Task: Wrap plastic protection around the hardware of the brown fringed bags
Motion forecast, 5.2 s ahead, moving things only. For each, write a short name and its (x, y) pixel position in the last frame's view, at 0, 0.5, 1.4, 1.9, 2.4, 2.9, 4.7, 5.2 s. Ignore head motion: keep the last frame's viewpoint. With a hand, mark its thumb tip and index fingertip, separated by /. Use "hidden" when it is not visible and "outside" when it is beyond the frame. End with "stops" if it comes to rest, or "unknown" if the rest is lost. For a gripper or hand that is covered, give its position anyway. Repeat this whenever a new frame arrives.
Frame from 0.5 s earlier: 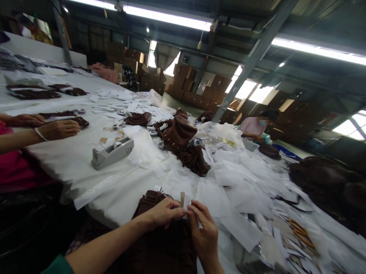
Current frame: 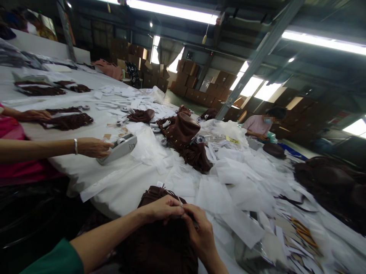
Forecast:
coiled strap wrapped in plastic: (188, 213) (181, 215) (187, 216) (186, 214) (178, 213) (184, 212) (184, 221) (184, 220)
left hand: (186, 209)/(182, 216) (181, 202)/(178, 213) (185, 213)/(187, 213) (185, 211)/(180, 220) (182, 197)/(180, 208) (182, 196)/(180, 205) (188, 203)/(183, 214) (191, 204)/(185, 214)
right hand: (187, 215)/(183, 207) (183, 219)/(182, 202) (192, 218)/(197, 197) (189, 204)/(185, 206) (187, 216)/(179, 206) (190, 212)/(189, 199) (193, 219)/(185, 215) (189, 219)/(186, 227)

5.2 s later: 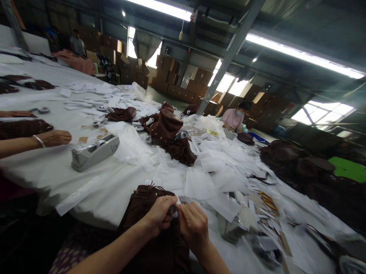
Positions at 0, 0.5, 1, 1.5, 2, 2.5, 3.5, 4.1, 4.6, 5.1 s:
coiled strap wrapped in plastic: (174, 209) (174, 206) (173, 209) (174, 209) (185, 208) (184, 208) (178, 210) (175, 210) (171, 212) (187, 186)
left hand: (179, 194)/(174, 204) (178, 196)/(174, 205) (179, 200)/(174, 210) (182, 201)/(176, 209) (189, 204)/(184, 211) (186, 206)/(182, 214) (181, 198)/(177, 204) (173, 193)/(172, 204) unknown
right hand: (179, 207)/(177, 215) (261, 266)/(257, 260) unknown

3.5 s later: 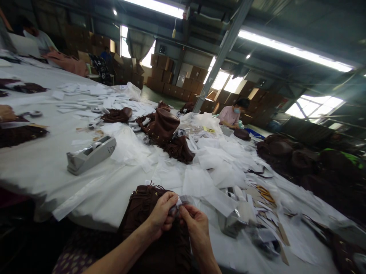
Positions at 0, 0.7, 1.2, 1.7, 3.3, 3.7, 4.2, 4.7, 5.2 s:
brown fringed bag: (153, 232) (153, 232) (153, 232) (153, 232) hidden (156, 205) (134, 176) (145, 168) (140, 183)
coiled strap wrapped in plastic: (177, 207) (174, 207) (171, 210) (185, 183) (176, 179) (176, 179) (162, 177) (155, 182) (155, 182)
left hand: (179, 194)/(176, 201) (171, 190)/(170, 202) unknown
right hand: (179, 206)/(180, 208) (178, 201)/(177, 194) (170, 202)/(161, 194) (188, 179)/(187, 168) (197, 184)/(190, 177) (196, 169)/(194, 165) (164, 178)/(164, 171) (196, 163)/(195, 164) (182, 160)/(184, 159)

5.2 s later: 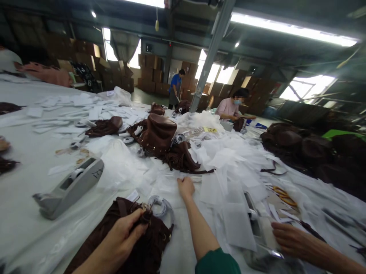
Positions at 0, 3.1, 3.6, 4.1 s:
brown fringed bag: (129, 240) hidden (132, 263) (113, 263)
long white plastic sleeve: hidden outside (265, 223) (217, 203)
right hand: (185, 177)/(188, 175) outside (322, 222)/(301, 218) (228, 214)/(224, 217)

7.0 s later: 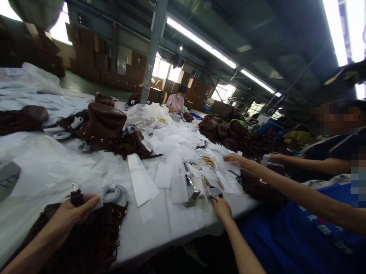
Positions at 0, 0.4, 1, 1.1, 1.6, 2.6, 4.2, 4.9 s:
brown fringed bag: (77, 240) (57, 256) (42, 266) (42, 264) (52, 256) (49, 251) (19, 220) (48, 220)
clear plastic sleeve: (96, 201) (90, 192) (86, 200) (86, 200) (93, 190) (86, 188) (76, 152) (78, 149)
left hand: (102, 195)/(97, 199) (94, 185)/(88, 196) (89, 187)/(85, 197) (89, 185)/(85, 197) (88, 184)/(83, 198) (83, 187)/(77, 202) (70, 167)/(73, 145) (58, 162)/(64, 168)
right hand: (213, 200)/(213, 201) (173, 192)/(175, 201) (84, 201)/(93, 209) (84, 198)/(92, 209) (96, 188)/(97, 194) (92, 178)/(92, 183) (62, 161)/(68, 169) (58, 158)/(68, 168)

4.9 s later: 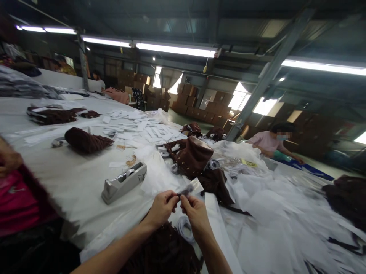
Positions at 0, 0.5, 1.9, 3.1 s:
brown fringed bag: (166, 251) (163, 252) (141, 255) (156, 242)
clear plastic sleeve: (192, 190) (188, 187) (182, 185) (172, 203)
left hand: (179, 195)/(179, 201) (175, 197)/(175, 203) (156, 202)/(155, 211) (169, 200)/(173, 200)
right hand: (182, 194)/(181, 203) (182, 191)/(178, 202) (159, 199)/(160, 197) (181, 202)/(175, 200)

